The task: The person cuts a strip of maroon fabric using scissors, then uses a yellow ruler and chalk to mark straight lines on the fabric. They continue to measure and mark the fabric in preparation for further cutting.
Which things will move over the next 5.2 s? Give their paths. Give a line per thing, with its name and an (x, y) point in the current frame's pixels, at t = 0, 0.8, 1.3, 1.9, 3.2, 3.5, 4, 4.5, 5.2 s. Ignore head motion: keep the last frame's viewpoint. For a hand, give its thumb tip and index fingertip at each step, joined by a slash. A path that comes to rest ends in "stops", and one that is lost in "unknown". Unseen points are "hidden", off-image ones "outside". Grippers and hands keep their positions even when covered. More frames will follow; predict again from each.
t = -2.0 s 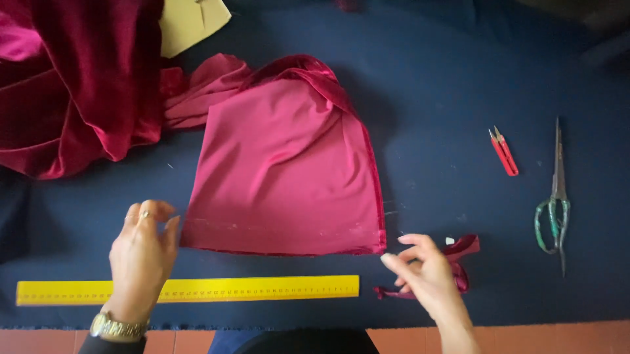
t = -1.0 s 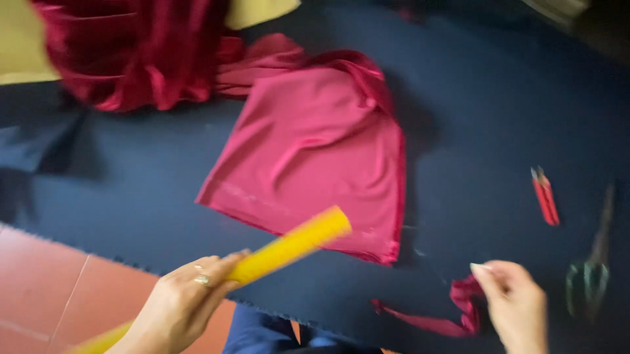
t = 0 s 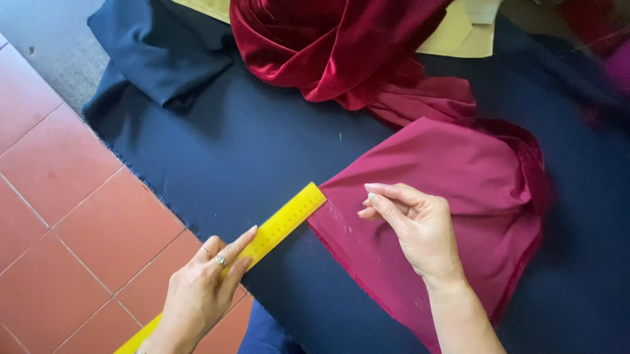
yellow ruler: (231, 264) (235, 264) (231, 267) (254, 276) (273, 287) (279, 292) (281, 291) (284, 289) (303, 324)
small white tailor's chalk: (371, 197) (326, 191) (333, 207) (343, 204) (381, 225) (369, 227) (359, 226) (393, 261) (394, 257)
left hand: (246, 261)/(250, 227) (247, 263)/(247, 228) (246, 262)/(251, 231) (264, 280)/(265, 244) (270, 296)/(273, 264) (280, 300)/(284, 267) (281, 299)/(285, 265) (277, 298)/(280, 268) (306, 329)/(304, 294)
right hand: (370, 198)/(365, 185) (328, 192)/(328, 195) (336, 205)/(338, 210) (345, 207)/(347, 209) (383, 227)/(385, 235) (371, 228)/(373, 231) (359, 230)/(361, 228) (396, 264)/(402, 272) (394, 258)/(396, 260)

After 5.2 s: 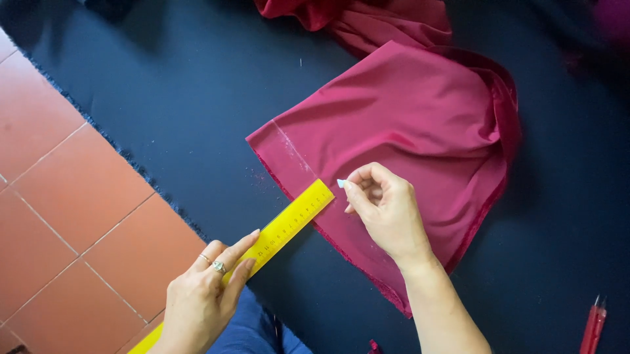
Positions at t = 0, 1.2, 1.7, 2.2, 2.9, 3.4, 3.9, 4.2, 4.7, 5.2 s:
yellow ruler: (246, 260) (251, 273) (271, 284) (273, 283) (299, 305) (295, 311) (297, 309) (265, 310) (308, 337) (312, 335)
small white tailor's chalk: (342, 183) (377, 219) (358, 212) (356, 211) (394, 229) (378, 235) (369, 231) (396, 296) (387, 330) (409, 320)
left hand: (250, 266)/(251, 231) (248, 278)/(251, 248) (274, 291)/(274, 259) (275, 290)/(275, 258) (292, 318)/(292, 284) (296, 318)/(297, 285) (300, 317)/(300, 284) (261, 320)/(264, 290) (310, 333)/(313, 301) (312, 338)/(310, 306)
right hand: (343, 185)/(346, 189) (377, 221)/(381, 226) (358, 217)/(362, 217) (356, 215)/(360, 214) (396, 230)/(401, 238) (379, 240)/(382, 239) (368, 237)/(374, 236) (400, 294)/(406, 303) (392, 333)/(390, 332) (414, 323)/(408, 319)

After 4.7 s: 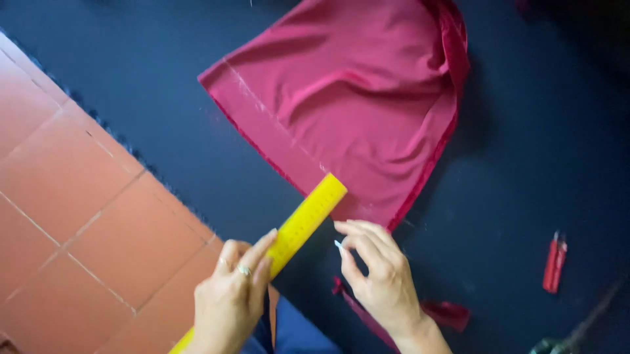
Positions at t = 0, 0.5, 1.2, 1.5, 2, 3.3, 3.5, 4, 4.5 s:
yellow ruler: (266, 264) (272, 266) (271, 264) (273, 265) (285, 274) (310, 282) (316, 285) (318, 285) (321, 289)
small white tailor's chalk: (338, 244) (358, 231) (345, 176) (341, 179) (370, 198) (389, 215) (384, 215) (380, 213) (405, 221)
left hand: (267, 260)/(271, 231) (273, 268)/(270, 240) (276, 271)/(270, 241) (277, 271)/(272, 242) (284, 276)/(284, 249) (306, 293)/(306, 263) (313, 299)/(313, 268) (314, 298)/(312, 269) (318, 305)/(317, 273)
right hand: (343, 246)/(340, 245) (362, 233)/(357, 230) (346, 179)/(349, 179) (339, 185)/(345, 183) (370, 200)/(375, 205) (390, 218)/(395, 223) (385, 220)/(390, 221) (380, 220)/(385, 218) (407, 225)/(413, 229)

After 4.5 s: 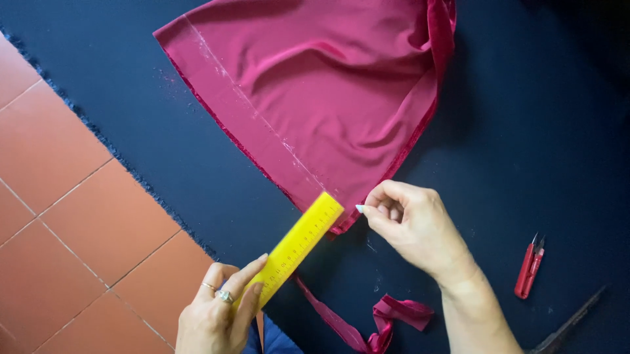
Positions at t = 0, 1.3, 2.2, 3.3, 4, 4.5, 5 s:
yellow ruler: (268, 275) (281, 280) (283, 277) (272, 274) (213, 284) (537, 259) (537, 259)
small white tailor's chalk: (360, 208) (370, 232) (357, 217) (346, 208) outside (530, 353) (535, 345)
left hand: (262, 292)/(265, 257) (273, 297)/(278, 263) (272, 296)/(275, 267) (263, 290)/(264, 260) (387, 345)/(378, 340) (377, 223)/(372, 214) (355, 283)/(354, 279)
right hand: (362, 213)/(368, 218) (372, 241)/(371, 238) (356, 224)/(361, 220) (343, 216)/(348, 212) outside outside outside

